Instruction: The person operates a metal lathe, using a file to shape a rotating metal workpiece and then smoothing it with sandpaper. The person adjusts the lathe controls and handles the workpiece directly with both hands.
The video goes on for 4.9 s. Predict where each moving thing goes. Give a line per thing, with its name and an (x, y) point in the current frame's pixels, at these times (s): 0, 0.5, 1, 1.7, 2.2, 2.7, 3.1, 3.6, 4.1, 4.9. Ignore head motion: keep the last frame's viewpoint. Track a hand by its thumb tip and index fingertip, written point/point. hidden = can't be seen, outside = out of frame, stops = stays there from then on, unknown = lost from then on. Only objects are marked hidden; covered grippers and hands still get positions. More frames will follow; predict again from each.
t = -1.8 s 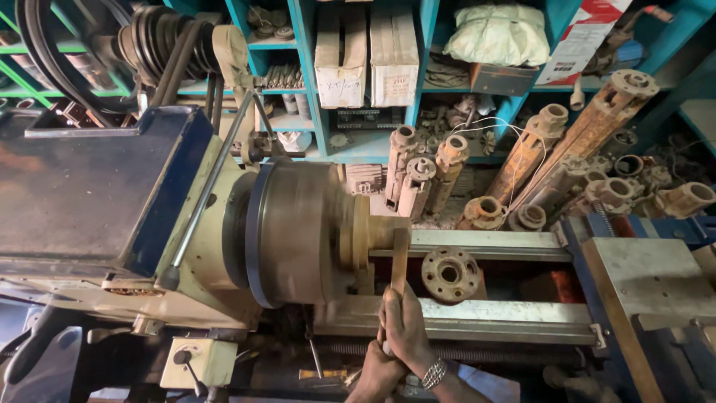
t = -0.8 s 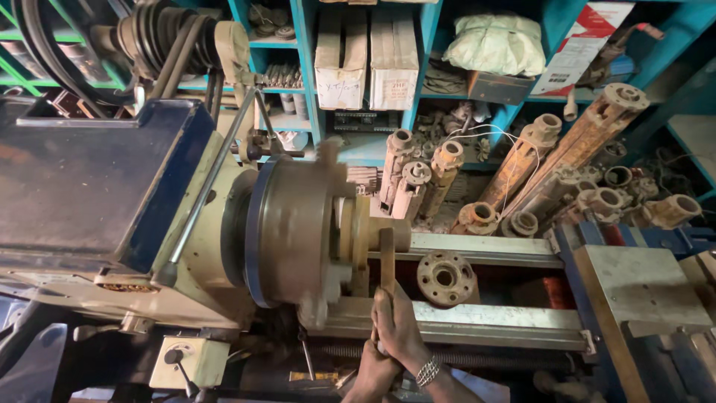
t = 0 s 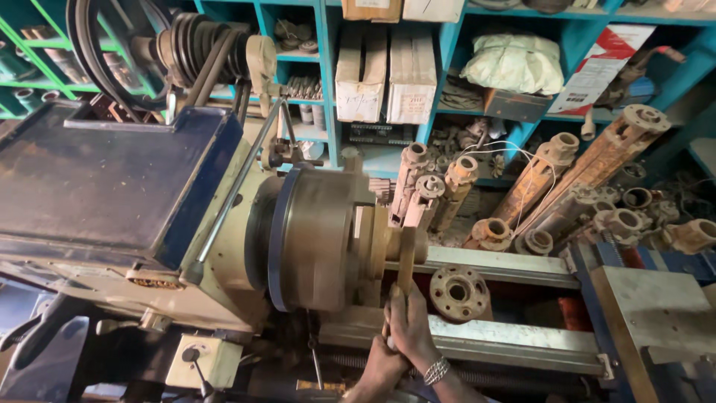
flat metal file with grey handle: (403, 283) (414, 286) (420, 275) (422, 276) (409, 289) (402, 282) (406, 281) (429, 296) (410, 280) (400, 277)
left hand: (412, 359)/(408, 338) (422, 349)/(409, 312) (429, 345)/(424, 330) (429, 347)/(421, 318) (421, 348)/(409, 317) (412, 350)/(406, 329) (417, 344)/(411, 322) (433, 365)/(430, 353) (422, 347)/(408, 323) (401, 353)/(396, 321)
right hand: (395, 294)/(390, 299) (404, 287)/(398, 292) (409, 283)/(405, 288) (409, 283)/(405, 296) (398, 290)/(391, 290) (392, 295)/(388, 297) (400, 291)/(393, 292) (439, 205)/(437, 194) (415, 185)/(408, 182) (411, 193)/(406, 184)

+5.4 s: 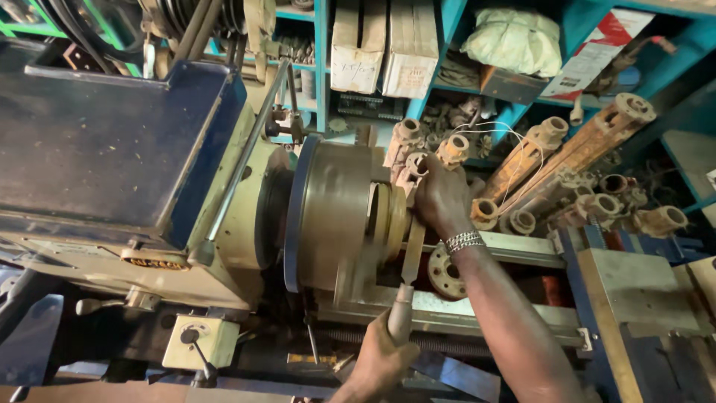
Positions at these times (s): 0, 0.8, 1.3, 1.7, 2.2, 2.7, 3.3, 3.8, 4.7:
flat metal file with grey handle: (411, 269) (414, 277) (412, 271) (413, 270) (412, 273) (410, 280) (410, 282) (411, 280) (431, 275)
left hand: (414, 351)/(406, 324) (421, 354)/(411, 327) (419, 350)/(412, 325) (421, 353)/(413, 333) (425, 356)/(417, 334) (427, 365)/(416, 342) (425, 364)/(415, 343) (425, 365)/(416, 343) (436, 359)/(427, 336)
right hand: (431, 184)/(425, 171) (431, 186)/(429, 174) (427, 183)/(428, 172) (421, 180)/(420, 179) (420, 185)/(422, 179) (416, 193)/(420, 184) (417, 194)/(423, 184) (417, 193)/(421, 183) (450, 193)/(452, 186)

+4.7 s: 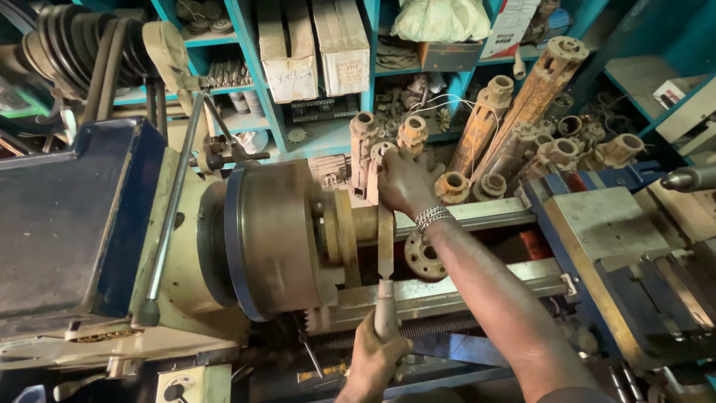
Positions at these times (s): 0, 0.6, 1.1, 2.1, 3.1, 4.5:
flat metal file with grey handle: (385, 263) (389, 264) (382, 262) (367, 268) (378, 264) (389, 261)
left hand: (407, 345)/(396, 323) (416, 337)/(406, 317) (410, 325)/(397, 311) (401, 329)/(386, 325) (399, 327)/(388, 320) (406, 322)/(397, 314)
right hand: (383, 176)/(385, 167) (386, 173)/(385, 168) (373, 169)/(370, 165) (359, 174)/(354, 168) (371, 169)/(365, 171) (384, 170)/(377, 173)

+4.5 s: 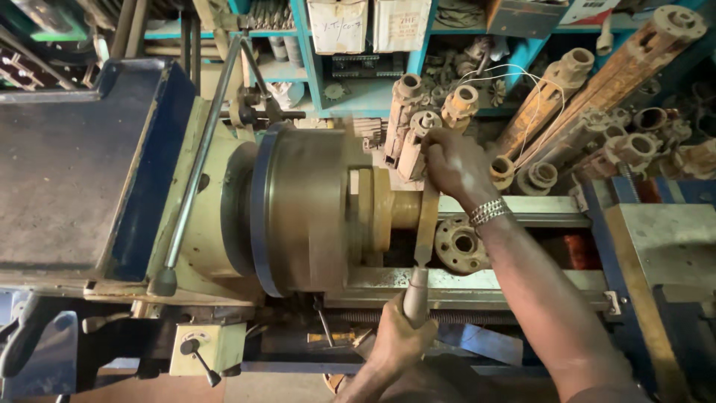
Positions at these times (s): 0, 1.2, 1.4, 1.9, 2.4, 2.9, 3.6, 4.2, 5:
flat metal file with grey handle: (423, 251) (404, 260) (405, 262) (402, 262) (467, 274) (539, 280) (563, 260) stops
blue-backed sandpaper strip: (465, 337) (465, 337) (465, 337) (465, 337) (465, 337) (465, 337) (483, 342) (472, 347) (474, 391)
left hand: (435, 322)/(425, 310) (427, 337)/(415, 324) (428, 338)/(415, 325) (426, 333)/(415, 325) (470, 346)/(453, 321) (537, 400)/(522, 356) outside outside (377, 395)/(382, 379)
right hand: (436, 154)/(427, 155) (405, 161)/(404, 138) (408, 157)/(406, 138) (400, 153)/(405, 140) (522, 211)/(520, 202) (535, 288)/(548, 260) (493, 370)/(484, 344) (492, 370)/(505, 331) outside

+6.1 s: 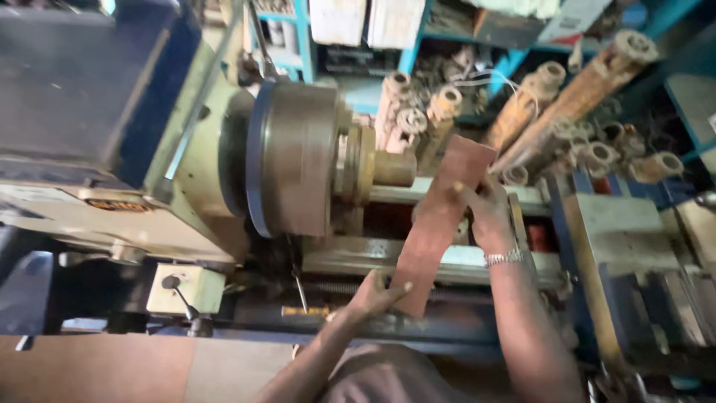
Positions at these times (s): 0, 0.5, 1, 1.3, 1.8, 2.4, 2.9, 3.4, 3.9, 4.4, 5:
blue-backed sandpaper strip: (441, 224) (401, 187) (428, 192) (422, 194) (389, 196) (396, 172) (404, 168) (399, 167) (399, 173) (394, 168) (390, 167)
left hand: (410, 283)/(409, 280) (391, 228)/(390, 241) (411, 246)/(416, 253) (410, 245)/(410, 255) (390, 246)/(391, 259) (391, 226)/(395, 235) (393, 217)/(398, 227) (390, 219)/(397, 221) (392, 224)/(400, 225) (391, 222)/(398, 228) (390, 237)/(391, 253)
right hand: (456, 185)/(458, 172) (423, 132)/(425, 116) (428, 121)/(425, 109) (437, 126)/(440, 115) (417, 145)/(418, 129) (397, 204)/(396, 200) (403, 210)/(401, 207) (400, 216)/(399, 215) (397, 208)/(395, 203) (392, 205)/(391, 201) (397, 197)/(395, 192)

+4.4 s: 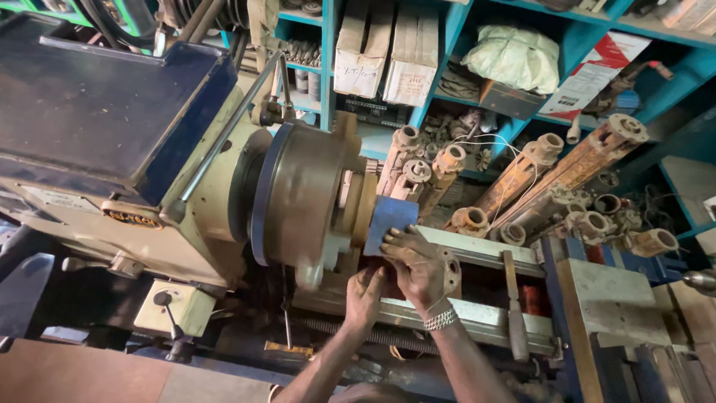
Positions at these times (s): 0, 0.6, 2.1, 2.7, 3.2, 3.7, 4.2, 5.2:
blue-backed sandpaper strip: (393, 217) (390, 217) (400, 222) (411, 224) (419, 220) (381, 329) (391, 318) (430, 226)
left hand: (384, 269)/(390, 276) (381, 284)/(379, 299) (383, 275)/(388, 280) (395, 275)/(402, 280) (400, 274)/(405, 279) (408, 363)/(406, 366) (347, 369)/(339, 370) (396, 260)/(403, 265)
right hand: (385, 253)/(384, 248) (391, 245)/(389, 240) (397, 257)/(397, 254) (406, 258)/(404, 254) (410, 259)/(408, 255) (392, 316)/(393, 307) (450, 348)/(451, 337) (442, 233)/(431, 238)

